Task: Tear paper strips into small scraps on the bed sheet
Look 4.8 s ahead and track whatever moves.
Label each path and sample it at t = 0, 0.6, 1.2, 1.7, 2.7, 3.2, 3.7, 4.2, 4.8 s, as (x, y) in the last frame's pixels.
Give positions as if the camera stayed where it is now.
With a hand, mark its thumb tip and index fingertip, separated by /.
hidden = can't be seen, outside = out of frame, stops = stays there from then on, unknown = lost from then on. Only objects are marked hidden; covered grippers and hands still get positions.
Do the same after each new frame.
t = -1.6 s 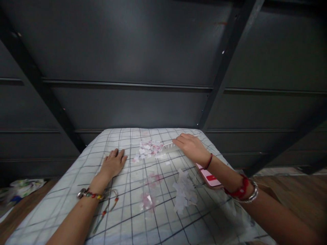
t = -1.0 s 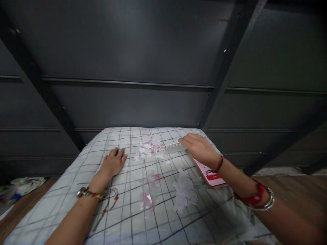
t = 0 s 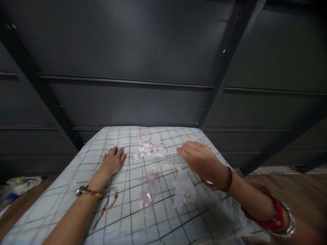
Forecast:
white slotted plastic divider: (174, 158) (168, 152) (170, 151) (168, 151) (178, 160) (176, 158) (178, 158) (174, 143) (176, 137)
left hand: (124, 154)/(122, 149) (124, 154)/(122, 149) (124, 154)/(122, 149) (124, 154)/(122, 149) (124, 154)/(122, 148) (123, 154)/(122, 149) (124, 153)/(123, 149) (147, 153)/(147, 156) (200, 178)/(198, 175)
right hand: (187, 151)/(183, 159) (179, 147)/(176, 153) (178, 146)/(175, 151) (179, 145)/(174, 151) (194, 158)/(186, 163) (189, 151)/(184, 155) (192, 150)/(185, 152) (187, 138)/(176, 137) (190, 133)/(180, 131)

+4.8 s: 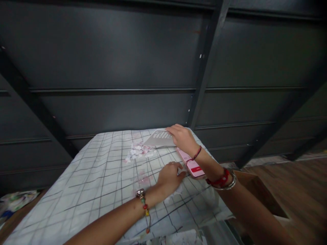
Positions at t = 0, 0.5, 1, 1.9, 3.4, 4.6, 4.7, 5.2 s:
white slotted plastic divider: (160, 138) (167, 143) (165, 149) (158, 151) (152, 150) (162, 159) (166, 161) (161, 145)
left hand: (184, 173)/(183, 171) (166, 173)/(171, 176) (163, 168)/(166, 173) (111, 161)/(110, 158) stops
right hand: (172, 133)/(164, 132) (180, 136)/(171, 136) (177, 142)/(169, 143) (166, 145)/(161, 148) (160, 145)/(156, 148) (171, 146)/(165, 151) (173, 146)/(169, 151) (173, 139)/(166, 141)

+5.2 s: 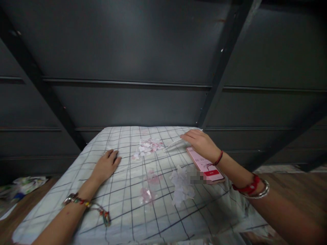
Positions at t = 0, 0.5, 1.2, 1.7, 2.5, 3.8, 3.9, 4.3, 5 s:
white slotted plastic divider: (175, 144) (173, 144) (175, 143) (175, 142) (174, 150) (166, 152) (171, 149) (166, 161) (157, 156)
right hand: (188, 138)/(179, 140) (182, 140)/(178, 142) (185, 139)/(178, 140) (185, 140)/(181, 140) (184, 143)/(177, 144) (178, 147)/(172, 150) (182, 144)/(176, 147) (182, 155)/(175, 160) (173, 151)/(165, 154)

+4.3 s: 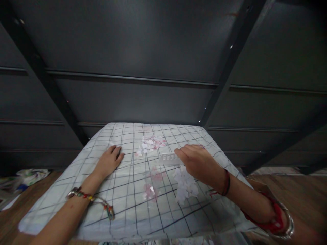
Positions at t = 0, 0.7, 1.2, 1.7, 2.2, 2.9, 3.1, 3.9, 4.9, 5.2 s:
white slotted plastic divider: (171, 159) (162, 152) (147, 162) (144, 169) (151, 179) (151, 148) (150, 149) (165, 145) (176, 149) (176, 154)
left hand: (123, 153)/(121, 148) (122, 153)/(122, 149) (122, 154)/(122, 150) (123, 153)/(121, 149) (120, 165)/(119, 159) (118, 158)/(117, 152) stops
right hand: (188, 153)/(180, 158) (180, 148)/(171, 151) (155, 159)/(155, 163) (155, 160)/(150, 162) (167, 168)/(161, 171) (165, 145)/(159, 148) (164, 144)/(158, 146) (177, 141)/(174, 145) (191, 144)/(186, 149) (194, 148)/(189, 155)

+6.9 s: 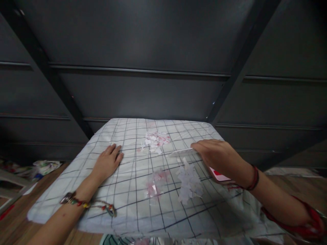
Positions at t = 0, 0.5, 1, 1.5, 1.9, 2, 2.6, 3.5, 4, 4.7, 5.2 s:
white slotted plastic divider: (183, 152) (184, 153) (186, 151) (182, 151) (185, 147) (184, 150) (184, 151) (185, 154) (193, 163) (193, 158) (207, 175)
right hand: (205, 149)/(196, 155) (209, 149)/(199, 155) (207, 146)/(198, 152) (204, 146)/(196, 151) (205, 144)/(197, 150) (204, 146)/(197, 153) (202, 146)/(195, 152) (198, 141)/(193, 147) (203, 147)/(198, 156) (214, 152)/(203, 154) (233, 172)/(218, 172)

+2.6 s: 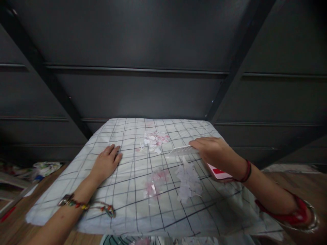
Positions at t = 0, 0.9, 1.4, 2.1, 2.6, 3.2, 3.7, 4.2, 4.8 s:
white slotted plastic divider: (182, 150) (183, 153) (191, 162) (191, 157) (206, 173) (199, 183) (201, 183) (203, 183) (191, 171)
right hand: (200, 145)/(194, 151) (196, 140)/(191, 146) (201, 146)/(196, 155) (212, 150)/(201, 153) (231, 170)/(216, 171) (217, 181)/(211, 183) (215, 183)/(209, 185) (225, 182)/(215, 184) (212, 159)/(204, 168)

